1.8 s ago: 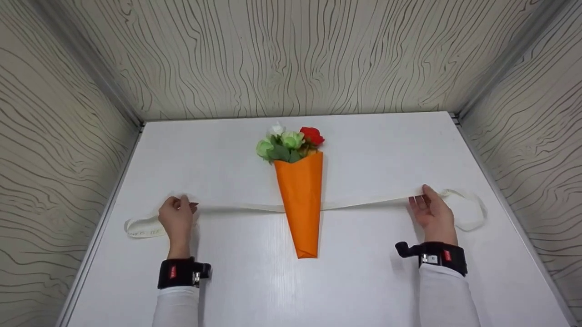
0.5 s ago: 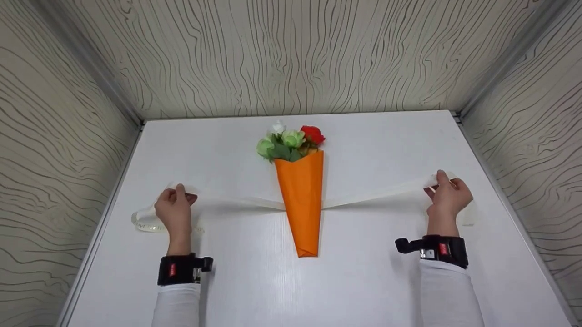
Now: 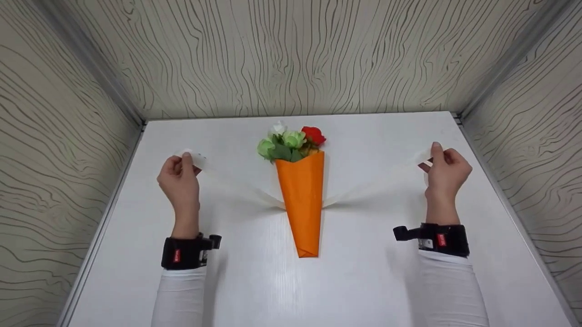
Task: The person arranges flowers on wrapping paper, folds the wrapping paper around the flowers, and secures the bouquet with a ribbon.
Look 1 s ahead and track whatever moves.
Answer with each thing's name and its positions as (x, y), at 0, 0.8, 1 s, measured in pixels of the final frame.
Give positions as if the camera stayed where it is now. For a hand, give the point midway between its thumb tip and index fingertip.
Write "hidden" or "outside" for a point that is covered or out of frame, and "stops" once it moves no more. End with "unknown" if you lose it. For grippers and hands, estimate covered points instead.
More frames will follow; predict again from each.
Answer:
left hand: (197, 165) (255, 125) (277, 127)
right hand: (439, 158) (393, 118) (374, 117)

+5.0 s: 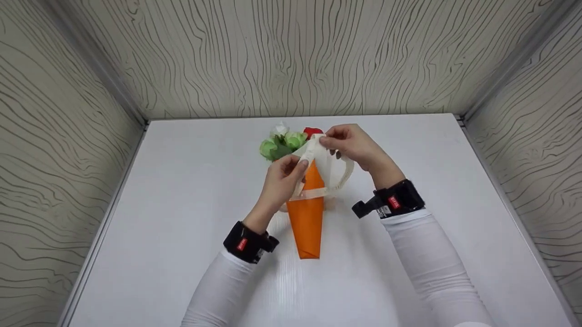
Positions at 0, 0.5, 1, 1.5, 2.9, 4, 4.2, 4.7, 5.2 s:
cream ribbon: (313, 160) (307, 151) (305, 171) (304, 196) stops
left hand: (314, 172) (277, 158) (232, 172) (203, 193) (181, 209) (178, 213) (179, 208) (248, 211) (251, 218)
right hand: (328, 150) (349, 154) (381, 162) (408, 180) (434, 201) (432, 205) (427, 200) (379, 201) (384, 205)

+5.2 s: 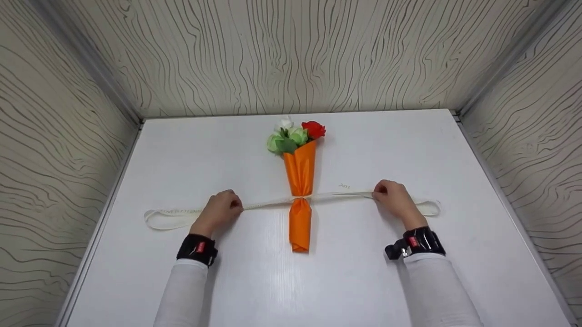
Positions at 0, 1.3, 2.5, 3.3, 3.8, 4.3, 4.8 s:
flower bouquet in orange wrapping: (301, 181) (302, 181) (303, 182) (303, 182) (301, 184) (307, 199) (305, 198)
cream ribbon: (301, 197) (305, 197) (305, 198) (305, 197) (302, 200) (311, 215) (308, 215)
left hand: (248, 216) (250, 209) (257, 220) (266, 216) (261, 230) (270, 239) (290, 208)
right hand: (381, 201) (387, 195) (381, 198) (360, 201) (364, 213) (373, 211) (370, 211)

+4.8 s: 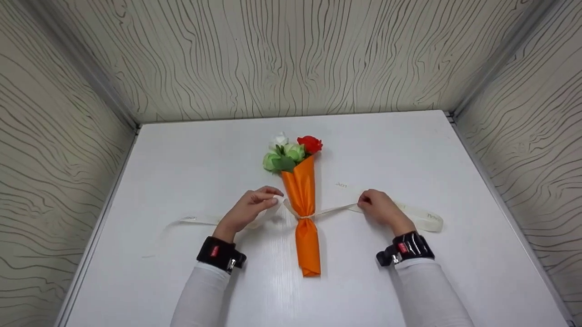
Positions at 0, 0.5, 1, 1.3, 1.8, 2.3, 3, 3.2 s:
left hand: (287, 210) (304, 203) (307, 203) (307, 204) (305, 211) (304, 212) (306, 216) (307, 216)
right hand: (367, 212) (365, 212) (365, 212) (365, 211) (400, 214) (404, 218) (359, 161) (331, 154)

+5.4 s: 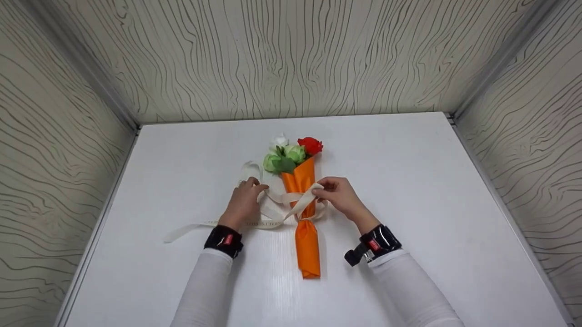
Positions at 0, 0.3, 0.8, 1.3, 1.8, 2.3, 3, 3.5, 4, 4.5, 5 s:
left hand: (270, 200) (268, 201) (258, 204) (261, 210) (299, 223) (317, 226) (328, 252) (303, 205) (308, 199) (300, 199) (297, 199)
right hand: (320, 198) (321, 196) (321, 192) (322, 192) (321, 192) (321, 193) (319, 192) (313, 194) (311, 195) (350, 226) (405, 199)

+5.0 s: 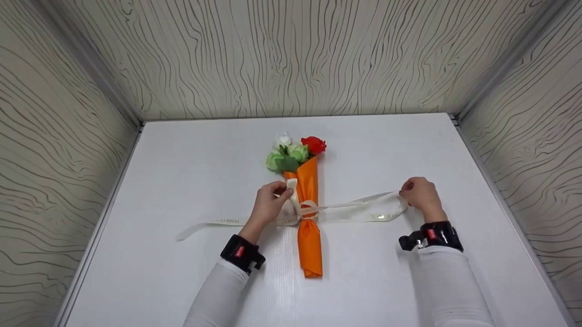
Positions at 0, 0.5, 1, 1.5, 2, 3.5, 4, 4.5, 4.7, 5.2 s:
left hand: (300, 198) (300, 198) (301, 199) (302, 200) (302, 201) (315, 235) (309, 204) (308, 209) (305, 207) (303, 206)
right hand: (408, 200) (399, 187) (324, 229) (322, 224) (318, 216) (318, 208) (318, 208) (324, 209) (332, 209) (333, 216)

